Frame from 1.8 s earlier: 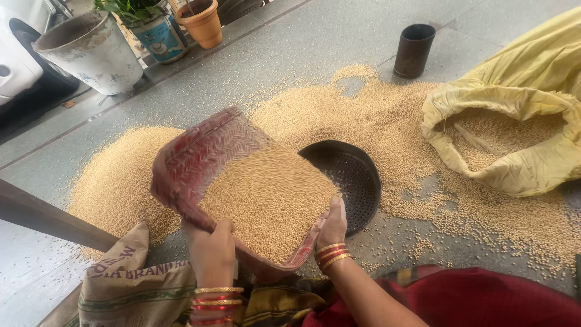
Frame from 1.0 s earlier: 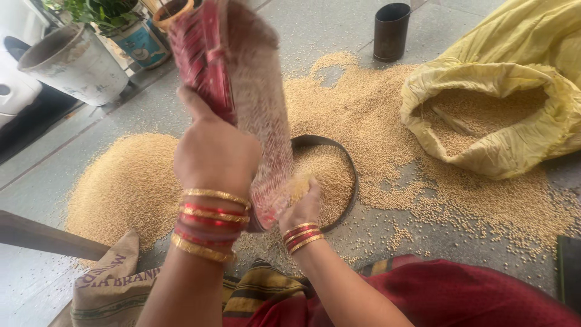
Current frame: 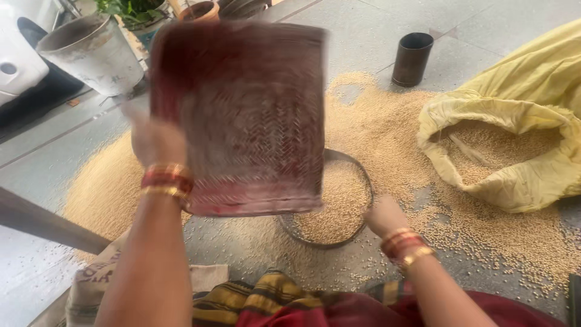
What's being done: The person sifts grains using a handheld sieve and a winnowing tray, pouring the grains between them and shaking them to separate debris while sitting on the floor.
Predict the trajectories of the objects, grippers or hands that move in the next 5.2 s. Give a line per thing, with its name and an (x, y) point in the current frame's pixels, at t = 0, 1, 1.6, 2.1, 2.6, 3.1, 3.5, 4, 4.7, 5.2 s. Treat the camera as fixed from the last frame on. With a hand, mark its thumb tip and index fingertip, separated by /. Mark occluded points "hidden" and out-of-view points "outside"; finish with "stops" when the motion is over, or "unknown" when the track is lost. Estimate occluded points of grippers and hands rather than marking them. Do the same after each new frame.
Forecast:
red woven winnowing tray: (240, 120) (180, 195) stops
round black metal sieve: (325, 198) (308, 197) (319, 196) (331, 194) (317, 183) (335, 196) (323, 189) (337, 201) (318, 190) (323, 187)
left hand: (150, 118)/(124, 112) (251, 195)/(262, 200) (280, 203)/(290, 205) (306, 221)/(295, 200) (288, 206)/(292, 210) (314, 224)/(301, 205) (302, 214)/(300, 206) (305, 222)/(300, 204) (296, 210)/(288, 200) (297, 209)/(290, 204)
right hand: (366, 215)/(373, 215) (363, 223)/(364, 224) (379, 205)/(376, 205) (391, 182)/(383, 183) (399, 175)/(371, 178) (403, 176)/(381, 179) (395, 174)/(369, 184) (401, 178)/(379, 185) (393, 175)/(366, 179) (409, 175)/(382, 184)

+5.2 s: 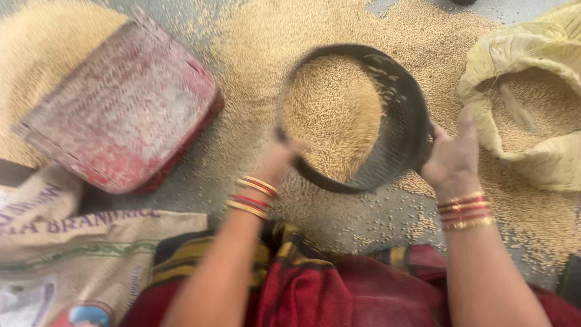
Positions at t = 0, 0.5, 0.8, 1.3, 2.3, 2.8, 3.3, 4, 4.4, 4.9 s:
round black metal sieve: (353, 118) (342, 115) (343, 114) (370, 128) (363, 120) (374, 138) (346, 115) (368, 112) (374, 118) (363, 139)
left hand: (302, 141)/(289, 131) (290, 135)/(280, 121) (287, 136)/(285, 123) (306, 166)/(307, 143) (301, 145)/(291, 128) (324, 171)/(307, 143) (285, 141)/(293, 133) (311, 144)/(302, 137) (323, 152)/(307, 124) (295, 152)/(298, 155)
right hand: (475, 112)/(419, 117) (474, 116)/(406, 113) (478, 114)/(408, 107) (471, 104)/(423, 106) (468, 111)/(416, 115) (462, 119)/(430, 118) (483, 113)/(427, 121) (502, 106)/(439, 117) (486, 101)/(424, 102) (432, 141)/(425, 148)

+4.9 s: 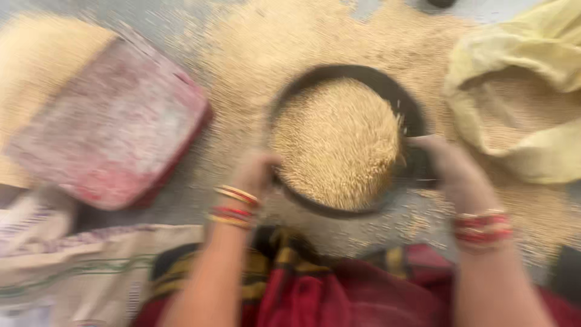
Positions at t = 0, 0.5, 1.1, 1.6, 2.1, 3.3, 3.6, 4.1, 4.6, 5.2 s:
round black metal sieve: (349, 141) (340, 138) (356, 140) (354, 145) (341, 145) (326, 148) (328, 147) (325, 146) (323, 153) (330, 138)
left hand: (282, 158)/(287, 161) (271, 152)/(280, 133) (290, 168)/(286, 146) (289, 164)/(288, 142) (291, 176)/(280, 166) (272, 168)/(268, 163) (276, 168)/(271, 163) (274, 170)/(267, 162) (174, 149)/(190, 155) (155, 154)/(160, 147)
right hand: (416, 138)/(410, 145) (405, 136)/(401, 148) (426, 127)/(431, 143) (422, 130)/(427, 148) (398, 135)/(404, 144) (315, 30)/(327, 50) (330, 104)/(334, 106) (281, 147)/(294, 145) (370, 127)/(398, 128) (377, 172)/(380, 171)

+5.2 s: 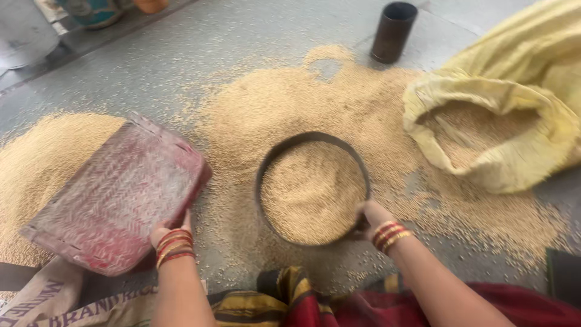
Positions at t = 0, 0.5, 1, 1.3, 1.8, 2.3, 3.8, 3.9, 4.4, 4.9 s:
red woven winnowing tray: (120, 195) (178, 179) (294, 192) (302, 197) (306, 188) (307, 190) (312, 178) (309, 152) (299, 181) (311, 186)
round black metal sieve: (313, 189) (364, 144) (327, 154) (288, 190) (456, 108) (487, 142) stops
left hand: (162, 217)/(166, 211) (223, 235)/(214, 234) (281, 229)/(286, 233) (287, 238)/(288, 236) (251, 216)/(244, 219) (247, 200)/(243, 210) (238, 188)/(234, 202) (232, 182)/(231, 196) (217, 187)/(237, 183) (231, 196)/(251, 201)
right hand: (355, 214)/(357, 213) (407, 175)/(409, 175) (351, 198)/(367, 179) (319, 226)/(327, 196) (481, 141)/(491, 132) (372, 208)/(379, 214) (374, 179)/(377, 183) (383, 162)/(389, 164) (365, 183)/(368, 188) (374, 187)/(378, 189)

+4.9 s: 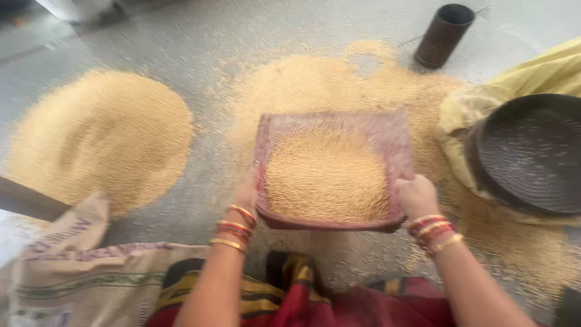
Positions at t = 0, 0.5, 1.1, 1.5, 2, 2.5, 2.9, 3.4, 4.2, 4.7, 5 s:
red woven winnowing tray: (332, 171) (329, 158) (336, 142) (333, 120) (334, 173) (332, 170) (347, 114) (341, 140) (339, 157) (350, 117) (336, 183)
left hand: (254, 167)/(271, 175) (244, 160)/(259, 166) (245, 154)/(255, 158) (244, 137)/(251, 147) (256, 171)/(255, 169) (255, 168)/(253, 179) (229, 146)/(239, 147) (252, 156)/(256, 166) (250, 155)/(264, 154) (222, 148)/(241, 137) (258, 167)/(267, 172)
right hand: (399, 181)/(403, 184) (405, 176)/(406, 176) (409, 168)/(414, 170) (422, 151)/(430, 148) (404, 184)/(406, 190) (398, 185)/(402, 186) (440, 149)/(441, 150) (426, 166)/(428, 162) (420, 174)/(419, 172) (434, 156)/(438, 158) (408, 189)/(416, 195)

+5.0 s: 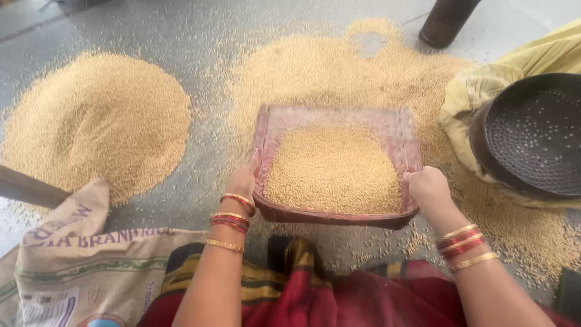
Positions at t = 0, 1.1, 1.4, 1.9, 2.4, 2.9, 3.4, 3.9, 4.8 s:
red woven winnowing tray: (336, 165) (340, 146) (351, 96) (337, 149) (337, 159) (352, 93) (359, 106) (364, 96) (348, 168)
left hand: (255, 150)/(264, 154) (252, 139)/(254, 142) (242, 116)/(245, 117) (255, 145)/(253, 154) (257, 151)/(254, 154) (236, 130)/(243, 136) (247, 130)/(261, 128) (227, 126)/(248, 120) (254, 152)/(271, 147)
right hand: (410, 170)/(418, 177) (418, 162)/(425, 166) (437, 131)/(447, 132) (417, 159)/(424, 159) (407, 168)/(415, 173) (452, 142)/(451, 140) (442, 139)/(448, 141) (458, 146)/(466, 154) (423, 172)/(430, 175)

